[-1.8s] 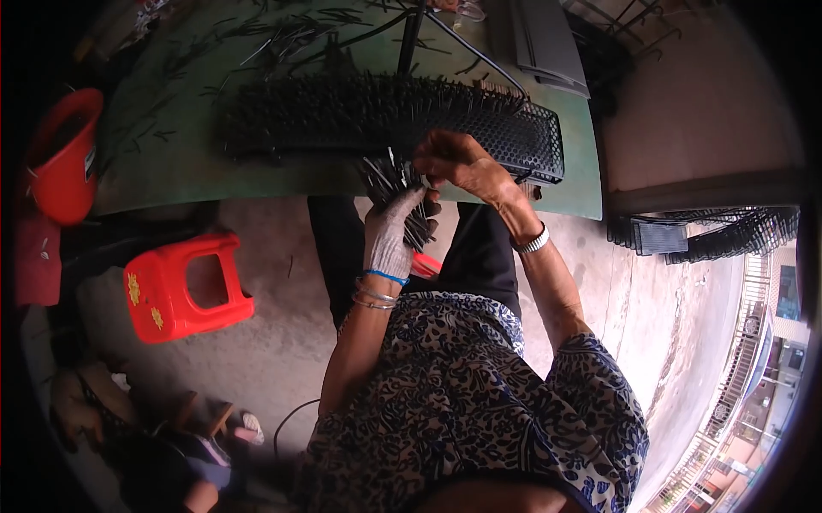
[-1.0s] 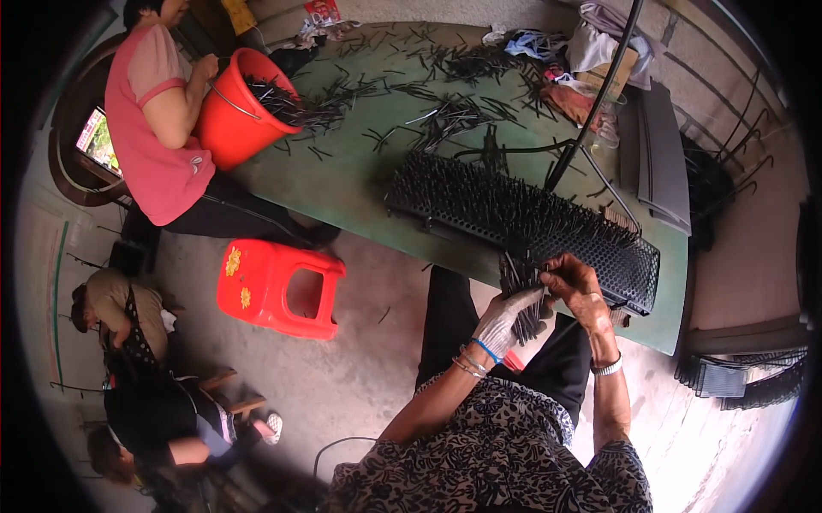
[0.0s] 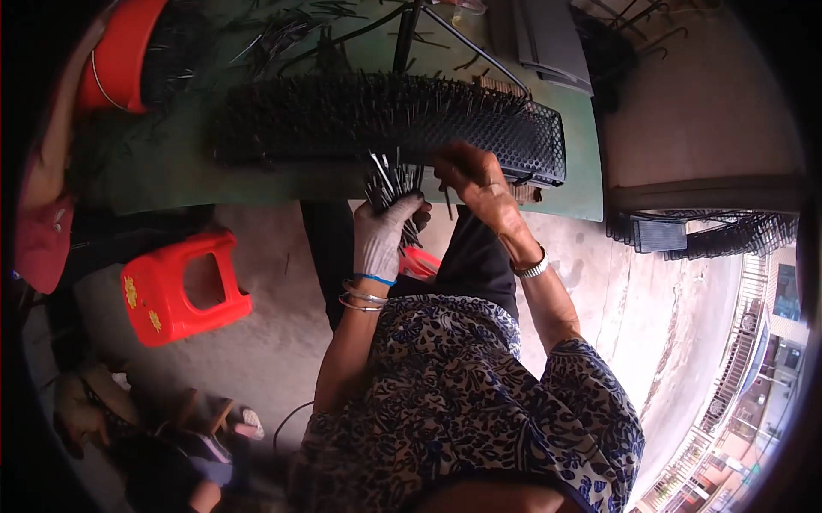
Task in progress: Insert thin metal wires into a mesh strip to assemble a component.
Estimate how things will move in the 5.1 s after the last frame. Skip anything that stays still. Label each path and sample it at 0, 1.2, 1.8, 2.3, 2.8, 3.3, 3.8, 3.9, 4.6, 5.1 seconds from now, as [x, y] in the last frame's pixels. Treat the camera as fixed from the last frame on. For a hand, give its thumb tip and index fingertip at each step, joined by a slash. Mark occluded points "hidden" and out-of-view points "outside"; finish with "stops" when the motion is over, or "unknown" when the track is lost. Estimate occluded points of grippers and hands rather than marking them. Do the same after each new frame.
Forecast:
bundle of thin metal wires: [394, 192] [393, 201] [389, 202] [392, 208] [387, 205] [386, 213] [387, 206] stops
left hand: [415, 194]/[417, 196] [408, 193]/[416, 192] [406, 196]/[412, 195] [410, 199]/[419, 203] [397, 198]/[408, 193] [401, 203]/[408, 202] stops
right hand: [436, 167]/[431, 158] [420, 169]/[420, 167] [422, 117]/[423, 109] [416, 180]/[419, 175] [449, 139]/[452, 137] [438, 114]/[440, 108] [412, 126]/[418, 117] [413, 146]/[420, 138] [423, 116]/[420, 109] [408, 143]/[408, 129]

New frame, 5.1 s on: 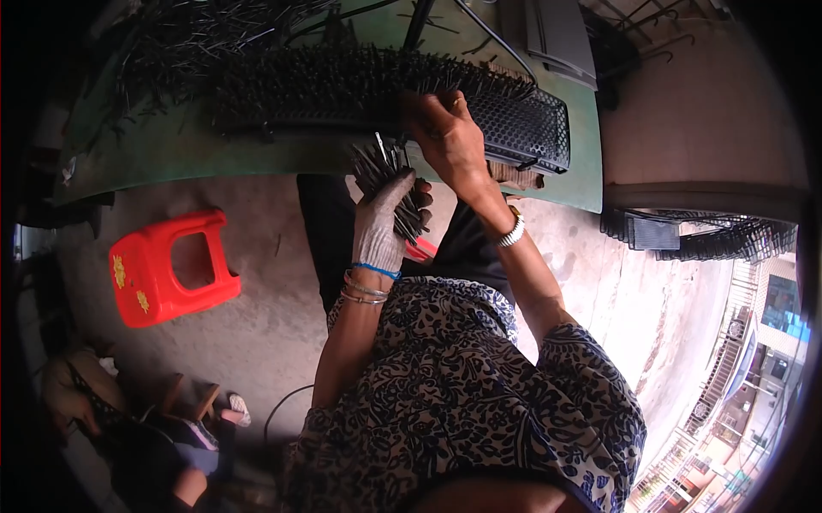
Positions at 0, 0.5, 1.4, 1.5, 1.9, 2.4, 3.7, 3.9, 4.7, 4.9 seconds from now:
left hand: [407, 175]/[412, 173] [419, 167]/[425, 166] [426, 168]/[429, 166] [424, 167]/[428, 164] [422, 168]/[428, 171] [423, 167]/[430, 169] [408, 168]/[417, 170] [409, 166]/[417, 164] [411, 173]/[416, 175] [413, 169]/[421, 170]
right hand: [414, 119]/[415, 105] [479, 93]/[482, 87] [433, 146]/[433, 144] [440, 144]/[438, 144] [457, 74]/[467, 73] [439, 98]/[449, 88] [431, 128]/[435, 125] [443, 132]/[442, 132] [415, 146]/[416, 134] [418, 151]/[418, 147]

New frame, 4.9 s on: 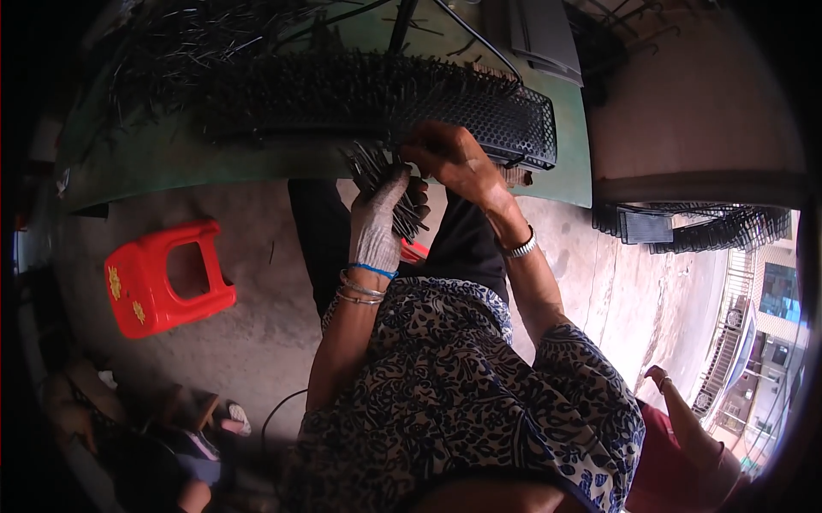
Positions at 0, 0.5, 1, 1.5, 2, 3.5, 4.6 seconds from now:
bundle of thin metal wires: [387, 187] [378, 188] [388, 194] [384, 193] [380, 195] [408, 170] [407, 173]
left hand: [402, 170]/[410, 171] [384, 166]/[391, 169] [407, 183]/[412, 186] [405, 183]/[410, 186] [395, 179]/[401, 178] [420, 148]/[428, 151] [430, 166]/[432, 160]
right hand: [405, 152]/[405, 148] [427, 132]/[428, 130] [433, 90]/[433, 87] [404, 143]/[408, 135] [428, 92]/[432, 87] [460, 75]/[469, 77] [434, 147]/[435, 147]

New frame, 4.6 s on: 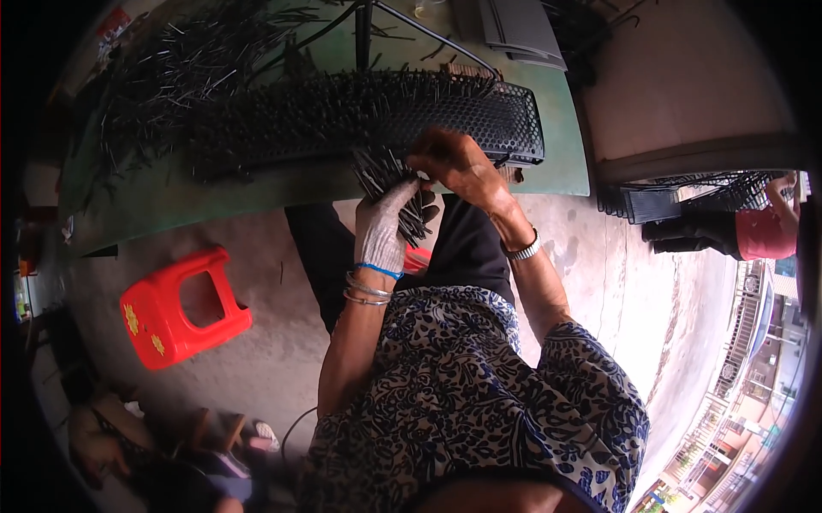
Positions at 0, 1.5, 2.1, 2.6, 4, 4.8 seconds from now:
bundle of thin metal wires: [392, 190] [387, 193] [389, 197] [383, 194] [381, 199] [374, 201]
left hand: [413, 179]/[416, 172] [406, 182]/[411, 183] [397, 176]/[405, 171] [397, 178]/[401, 177] [397, 186]/[400, 184] [392, 186]/[400, 189]
right hand: [415, 160]/[416, 159] [398, 105]/[407, 91] [420, 94]/[423, 88] [401, 110]/[406, 100] [398, 159]/[398, 154] [402, 100]/[403, 92]

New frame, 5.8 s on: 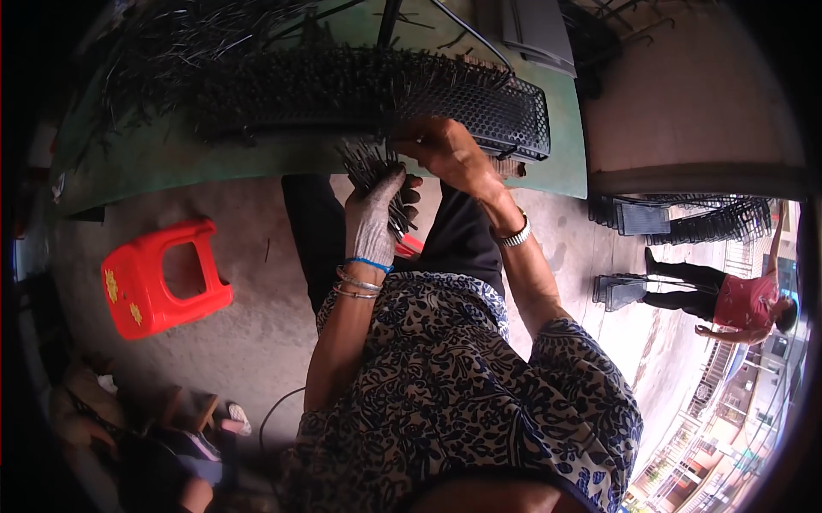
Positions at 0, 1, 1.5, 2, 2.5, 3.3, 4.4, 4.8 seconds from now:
bundle of thin metal wires: [378, 181] [382, 179] [401, 171] [421, 160] [421, 167] [416, 165] [410, 168] [410, 167]
left hand: [397, 170]/[401, 169] [401, 171]/[405, 173] [427, 166]/[429, 169] [441, 143]/[444, 147] [439, 150]/[445, 153] [437, 157]/[444, 162] [425, 155]/[432, 163] [425, 156]/[433, 162]
right hand: [400, 142]/[397, 132] [405, 129]/[408, 120] [430, 147]/[426, 147] [477, 79]/[478, 72] [460, 80]/[461, 74] [445, 86]/[450, 73] [456, 72]/[457, 65] [429, 69]/[429, 60]

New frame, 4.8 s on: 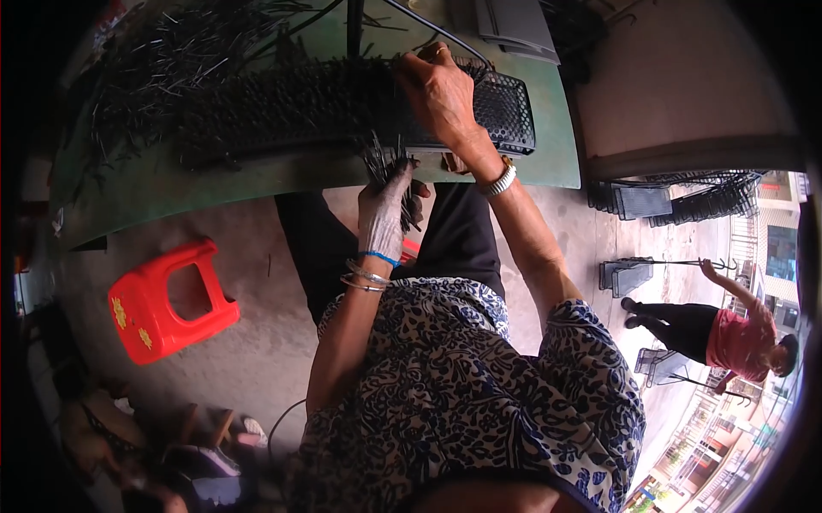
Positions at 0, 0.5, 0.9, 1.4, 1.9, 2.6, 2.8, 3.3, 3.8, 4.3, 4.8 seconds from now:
bundle of thin metal wires: [393, 176] [393, 174] [401, 178] [404, 180] [398, 181] [407, 180] [399, 179] [400, 179] [406, 181] [401, 185] [381, 187]
left hand: [407, 163]/[417, 168] [410, 163]/[415, 174] [415, 160]/[424, 172] [418, 164]/[427, 180] [411, 164]/[422, 173] [418, 165]/[424, 182] [415, 166]/[421, 182] [414, 168]/[418, 182] [419, 171]/[423, 187] [419, 176]/[422, 191] [396, 174]/[406, 173]
right hand: [402, 75]/[401, 65] [405, 132]/[409, 125] [440, 73]/[441, 70] [415, 111]/[422, 100] [441, 87]/[442, 88] [400, 94]/[397, 80] [415, 111]/[425, 101] [439, 90]/[441, 89] [400, 100]/[406, 94] [431, 95]/[434, 94] [391, 92]/[394, 84]

